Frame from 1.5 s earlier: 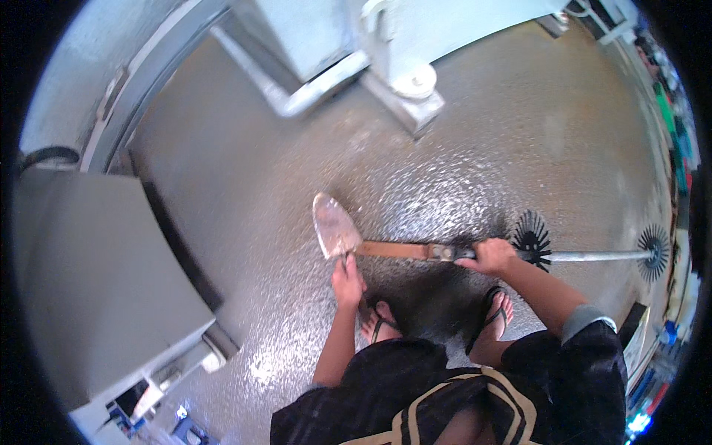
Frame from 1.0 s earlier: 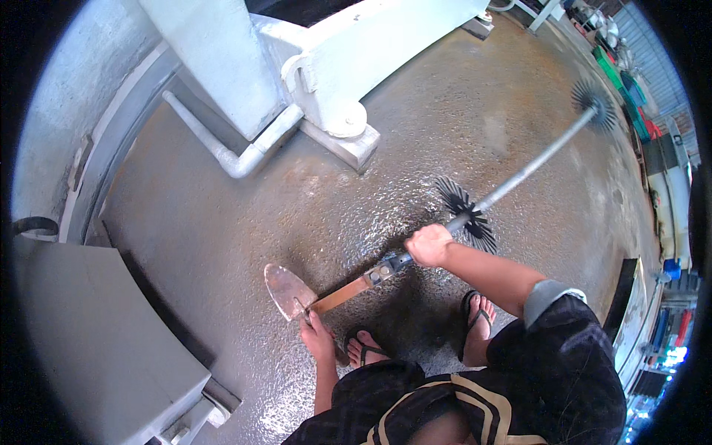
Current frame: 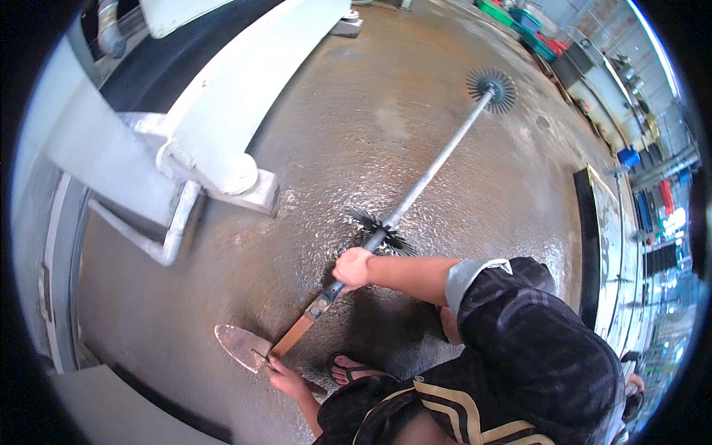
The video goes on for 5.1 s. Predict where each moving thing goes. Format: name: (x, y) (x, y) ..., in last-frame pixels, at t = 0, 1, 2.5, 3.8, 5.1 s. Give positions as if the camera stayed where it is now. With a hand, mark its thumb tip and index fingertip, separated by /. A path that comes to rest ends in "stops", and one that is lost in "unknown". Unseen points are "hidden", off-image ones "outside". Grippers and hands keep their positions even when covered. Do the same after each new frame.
pointed metal trowel with wooden handle: (249, 350) (322, 248) (425, 215) (423, 231) (405, 246)
long metal rod with black spiked discs and flat copper end: (384, 230) (510, 232) (536, 238) (538, 251) (533, 248)
left hand: (270, 359)/(272, 362) (337, 277)/(323, 274) (429, 238)/(415, 236) (423, 251)/(414, 256) (416, 260)/(423, 269)
right hand: (345, 295)/(349, 279) (442, 262)/(455, 251) (497, 247)/(504, 242) (499, 260)/(504, 255) (487, 265)/(499, 257)

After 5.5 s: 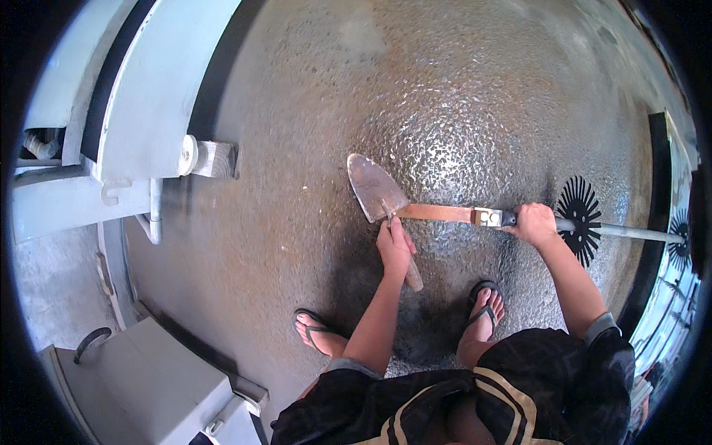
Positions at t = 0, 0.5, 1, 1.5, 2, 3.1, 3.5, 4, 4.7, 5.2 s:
pointed metal trowel with wooden handle: (380, 196) (377, 193) (375, 190) (375, 188) (364, 197) (376, 176) (367, 176) (369, 179) (369, 183) (364, 180)
left hand: (390, 214)/(399, 224) (387, 217)/(395, 231) (390, 216)/(397, 228) (390, 214)/(398, 228) (383, 219)/(390, 231) (388, 199)/(396, 214) (384, 200)/(392, 214) stops

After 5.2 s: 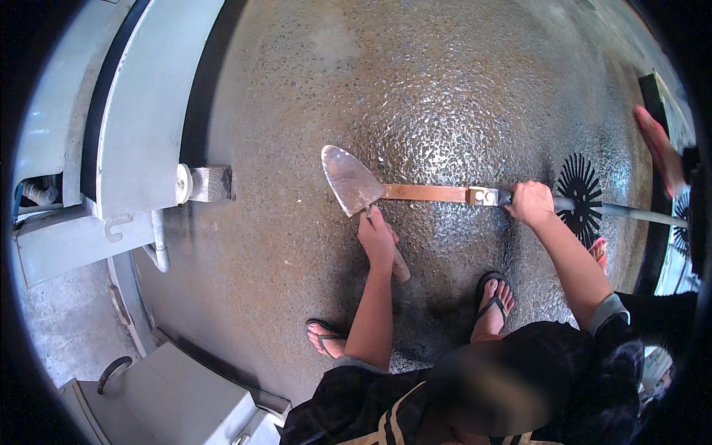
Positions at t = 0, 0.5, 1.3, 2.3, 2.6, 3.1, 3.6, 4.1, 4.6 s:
pointed metal trowel with wooden handle: (356, 187) (352, 181) (355, 184) (366, 189) (367, 192) (368, 191) (375, 186) stops

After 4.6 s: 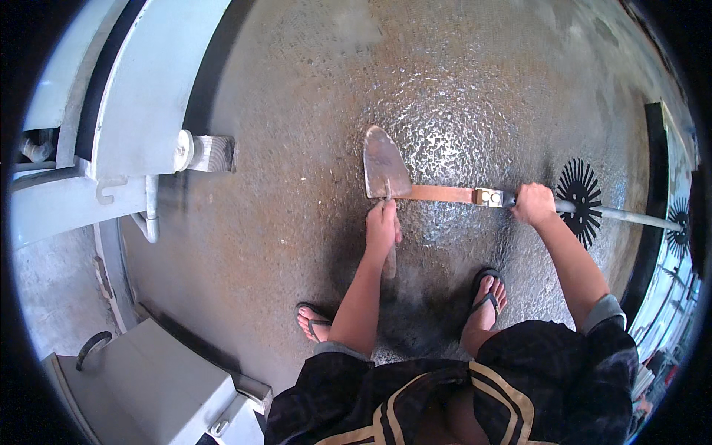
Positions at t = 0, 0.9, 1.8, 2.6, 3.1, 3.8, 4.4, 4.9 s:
pointed metal trowel with wooden handle: (386, 171) (383, 171) (373, 154) (393, 162) (397, 158) (396, 158) (393, 163) (400, 160)
left hand: (389, 197)/(393, 212) (386, 198)/(392, 214) (368, 182)/(367, 196) (385, 183)/(385, 191) (387, 182)/(384, 189) (384, 182)/(380, 187) stops
right hand: (517, 208)/(526, 200) (514, 209)/(524, 200) (521, 206)/(527, 200) (532, 206)/(535, 205) stops

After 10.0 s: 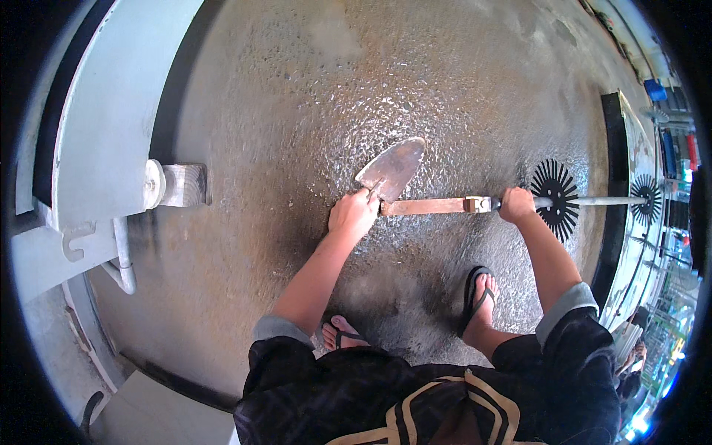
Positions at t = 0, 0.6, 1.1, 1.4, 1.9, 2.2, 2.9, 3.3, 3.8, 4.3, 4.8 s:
pointed metal trowel with wooden handle: (388, 176) (385, 178) (395, 170) (394, 175) (397, 176) (397, 177) (368, 169) (369, 169) (380, 179) (384, 193) (382, 191)
long metal rod with black spiked discs and flat copper end: (551, 201) (552, 201) (553, 201) (553, 200) (552, 202) (552, 200) (557, 200) (538, 206) (541, 212) stops
left hand: (376, 194)/(369, 197) (375, 196)/(366, 199) (378, 192)/(369, 197) (378, 201)/(370, 204) (379, 196)/(373, 197) (376, 195)/(370, 195) (360, 196)/(358, 201) (364, 196)/(364, 201) (374, 208)/(374, 213) (380, 221)/(380, 229) (382, 223)/(386, 231)
right hand: (508, 203)/(509, 200) (507, 203)/(510, 199) (508, 203)/(509, 200) (507, 202)/(510, 200) (509, 203)/(511, 199) (507, 203)/(511, 200) (502, 218)/(512, 178) (419, 219)/(428, 190) (401, 239)/(421, 219) stops

